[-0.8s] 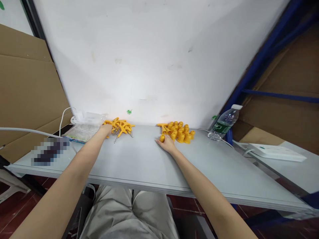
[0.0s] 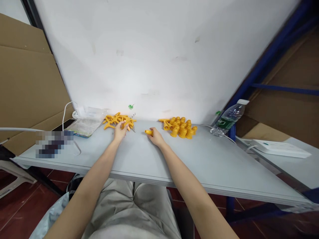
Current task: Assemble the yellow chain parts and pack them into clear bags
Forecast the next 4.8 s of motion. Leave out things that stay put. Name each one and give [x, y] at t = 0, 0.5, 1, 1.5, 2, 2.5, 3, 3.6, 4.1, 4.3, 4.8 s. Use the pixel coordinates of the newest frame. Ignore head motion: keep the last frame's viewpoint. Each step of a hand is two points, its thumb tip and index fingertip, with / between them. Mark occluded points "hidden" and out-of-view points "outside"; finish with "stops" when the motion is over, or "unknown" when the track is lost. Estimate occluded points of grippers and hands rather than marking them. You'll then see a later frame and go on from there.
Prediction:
yellow bell-shaped plastic sleeve: [149, 133] [150, 131] [149, 129] [143, 129] [144, 129] [146, 130] [146, 129] stops
yellow T-handle with metal spiral: [126, 123] [131, 131] [130, 131] [131, 129] stops
left hand: [127, 123]/[125, 122] [131, 133]/[132, 129] [131, 132]/[132, 128] [130, 129]/[131, 123] [131, 130]/[132, 124] [132, 130]/[133, 125] stops
right hand: [148, 135]/[149, 130] [145, 130]/[148, 130] [150, 126]/[151, 125] [146, 127]/[143, 128] [148, 125]/[145, 132] [149, 123]/[146, 132] [149, 123]/[147, 133] [147, 128]/[145, 128] stops

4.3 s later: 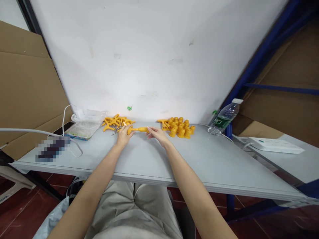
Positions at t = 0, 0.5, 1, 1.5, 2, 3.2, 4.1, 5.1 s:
yellow bell-shaped plastic sleeve: [144, 129] [143, 129] [143, 130] [144, 130] [158, 122] [161, 125] stops
yellow T-handle with metal spiral: [131, 130] [131, 130] [131, 130] [132, 130] [150, 118] [157, 121] stops
left hand: [134, 131]/[133, 125] [134, 131]/[132, 125] [134, 131]/[133, 125] [135, 131]/[133, 125] [132, 130]/[130, 121] [131, 132]/[133, 125] [125, 130]/[124, 127] [126, 128]/[124, 122]
right hand: [146, 127]/[144, 129] [145, 128]/[145, 128] [145, 130]/[144, 127] [146, 124]/[145, 131] [154, 123]/[156, 120] [166, 129]/[169, 125] [150, 134]/[152, 130] [150, 134]/[152, 132]

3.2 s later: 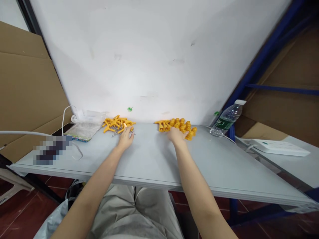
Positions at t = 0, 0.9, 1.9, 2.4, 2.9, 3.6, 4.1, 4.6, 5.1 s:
yellow bell-shaped plastic sleeve: hidden [154, 133] [154, 132] [150, 132] [151, 132] [145, 132] stops
yellow T-handle with metal spiral: hidden [124, 127] [127, 130] [131, 132] [130, 132] [131, 130] [131, 130] [135, 131] [134, 131]
left hand: [132, 134]/[133, 127] [126, 131]/[124, 128] [127, 129]/[124, 123] [130, 131]/[128, 126] [128, 131]/[126, 125] [131, 129]/[128, 123] [131, 128]/[128, 122] [136, 131]/[132, 122] [135, 131]/[132, 122]
right hand: [167, 130]/[170, 126] [151, 135]/[153, 131] [151, 136]/[153, 133] [150, 135]/[150, 129] [151, 135]/[151, 129] [148, 134]/[145, 128] [148, 128]/[148, 132] [152, 124]/[153, 132] [149, 127]/[151, 133]

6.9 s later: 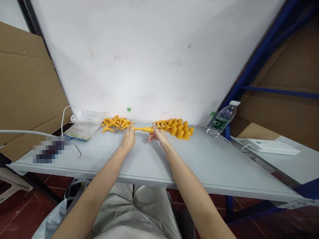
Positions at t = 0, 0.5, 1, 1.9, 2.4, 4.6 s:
yellow bell-shaped plastic sleeve: [148, 130] [145, 129] [146, 129] [146, 127] [157, 123] [155, 126]
yellow T-handle with metal spiral: [135, 129] [135, 129] [134, 129] [134, 127] [150, 122] [153, 122]
left hand: [134, 130]/[131, 119] [133, 130]/[130, 120] [135, 130]/[131, 120] [134, 130]/[129, 121] [134, 132]/[132, 123] [108, 133]/[110, 129]
right hand: [152, 123]/[150, 133] [149, 126]/[148, 132] [148, 129]/[147, 127] [148, 127]/[148, 124] [156, 129]/[150, 127] unknown

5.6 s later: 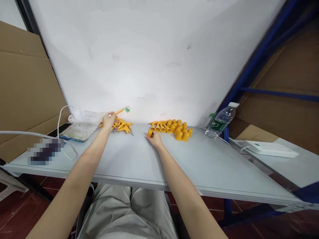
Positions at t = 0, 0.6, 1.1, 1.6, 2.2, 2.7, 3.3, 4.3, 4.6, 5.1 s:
yellow bell-shaped plastic sleeve: [150, 133] [148, 133] [148, 132] [142, 130] stops
yellow T-handle with metal spiral: [115, 114] [126, 130] stops
left hand: [116, 113]/[115, 112] [128, 130]/[127, 127] [128, 131]/[128, 127] [129, 132]/[130, 127] stops
right hand: [146, 136]/[150, 135] [148, 135]/[146, 131] [150, 134]/[146, 130] [144, 133]/[143, 126] [144, 128]/[144, 131] [143, 130]/[143, 129] [143, 131]/[142, 128] [143, 130]/[143, 130] [143, 129]/[143, 131] [143, 127]/[145, 134]

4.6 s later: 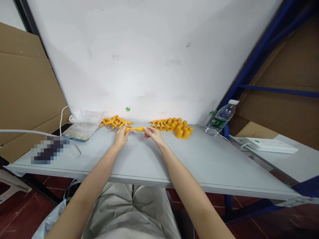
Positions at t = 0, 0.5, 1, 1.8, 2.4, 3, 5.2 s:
yellow bell-shaped plastic sleeve: [141, 129] [141, 130] [141, 130] [142, 129] [150, 124] [149, 127] [149, 127]
yellow T-handle with metal spiral: [128, 129] [128, 129] [129, 129] [131, 127] [152, 120] hidden [151, 122]
left hand: [130, 130]/[131, 128] [130, 130]/[130, 128] [131, 130]/[131, 128] [133, 130]/[131, 123] [131, 130]/[130, 123] [131, 130]/[132, 125] [120, 118]/[118, 118]
right hand: [144, 127]/[143, 130] [144, 126]/[146, 132] [144, 124]/[146, 131] [143, 126]/[143, 128] [150, 128]/[147, 125] [148, 127]/[149, 120] [144, 135]/[146, 131]

